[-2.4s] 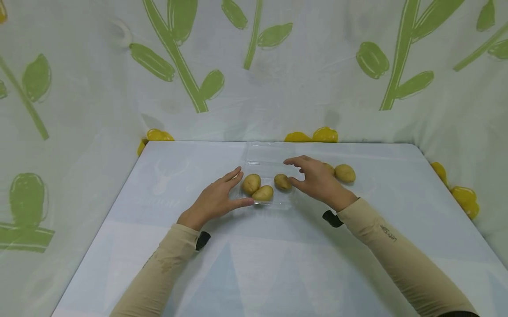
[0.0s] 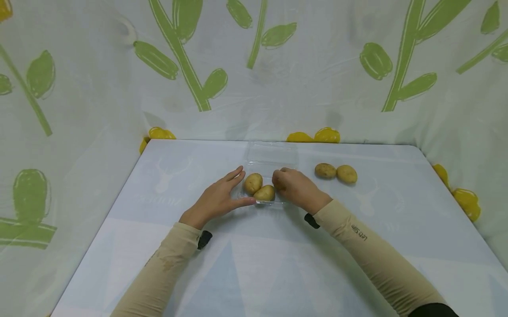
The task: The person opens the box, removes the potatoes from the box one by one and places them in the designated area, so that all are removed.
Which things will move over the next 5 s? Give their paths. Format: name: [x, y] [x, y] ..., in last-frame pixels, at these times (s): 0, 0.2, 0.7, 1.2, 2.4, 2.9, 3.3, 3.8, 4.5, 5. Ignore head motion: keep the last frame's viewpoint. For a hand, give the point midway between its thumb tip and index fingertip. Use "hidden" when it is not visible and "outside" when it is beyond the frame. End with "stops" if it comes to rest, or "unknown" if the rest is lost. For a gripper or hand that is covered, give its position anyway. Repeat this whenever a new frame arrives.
small brownish potato: [279, 182] [279, 182] [281, 184] [281, 180] [293, 172] [310, 176] [325, 177] [344, 176] [369, 172] [368, 174]
right hand: [276, 189] [277, 188] [275, 186] [274, 181] [288, 173] [306, 178] [322, 179] [341, 177] [367, 171] [366, 173]

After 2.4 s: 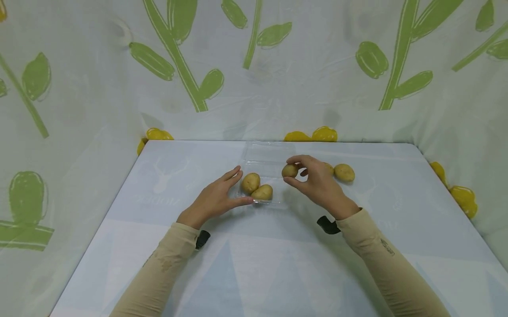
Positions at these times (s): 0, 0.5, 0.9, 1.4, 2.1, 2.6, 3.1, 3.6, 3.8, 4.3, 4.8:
small brownish potato: [290, 172] [307, 175] [322, 176] [341, 175] [366, 170] [365, 172] stops
right hand: [285, 172] [303, 178] [319, 178] [337, 176] [364, 170] [363, 171] [362, 172] [360, 175] [361, 175] [363, 170] [351, 167]

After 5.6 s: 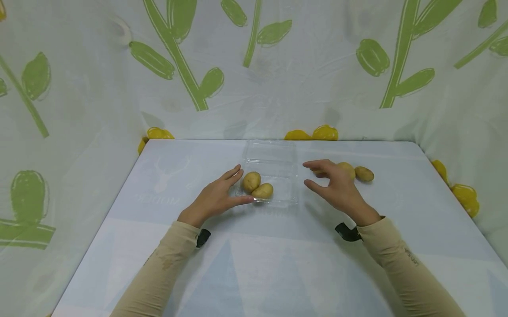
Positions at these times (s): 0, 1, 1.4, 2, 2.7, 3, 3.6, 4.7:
oblong yellow potato: [264, 191] [264, 191] [264, 191] [262, 191] [265, 191] [266, 191] [271, 189] [278, 187]
right hand: [304, 175] [266, 187] [257, 190] [255, 194] [260, 196] [260, 196] [267, 189] [272, 189]

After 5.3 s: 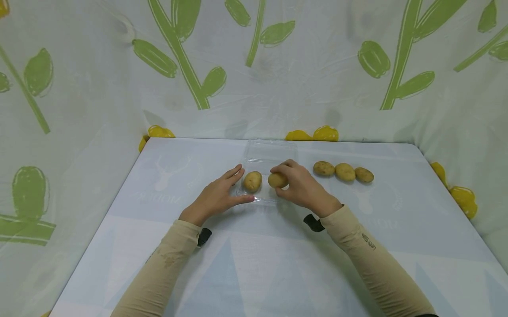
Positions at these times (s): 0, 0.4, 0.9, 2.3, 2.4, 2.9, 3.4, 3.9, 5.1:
oblong yellow potato: [278, 180] [284, 177] [304, 173] [340, 178] [339, 179] [337, 181] [336, 182] [336, 183] hidden
right hand: [273, 181] [279, 178] [298, 173] [334, 177] [334, 177] [334, 180] [335, 180] [335, 181] [306, 173]

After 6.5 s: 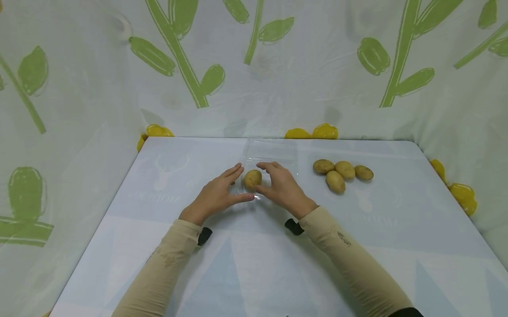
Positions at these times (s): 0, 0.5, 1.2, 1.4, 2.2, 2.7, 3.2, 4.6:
plump yellow potato: [252, 180] [253, 180] [256, 179] [258, 178] [268, 177] [273, 176] [275, 178] [282, 171]
right hand: [254, 177] [248, 177] [250, 181] [252, 180] [263, 175] [267, 174] [269, 178] [276, 170]

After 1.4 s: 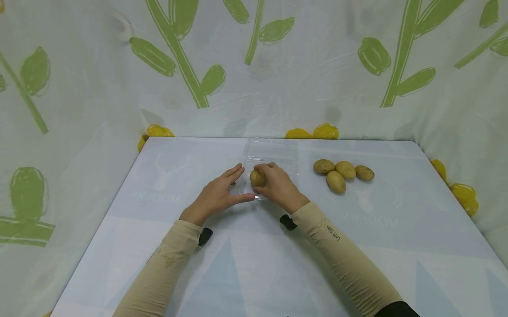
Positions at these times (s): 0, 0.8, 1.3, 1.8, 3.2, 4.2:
plump yellow potato: [258, 178] [268, 177] [273, 177] [275, 178] [282, 171] [329, 181]
right hand: [252, 180] [264, 175] [267, 174] [269, 179] [276, 170] [325, 181]

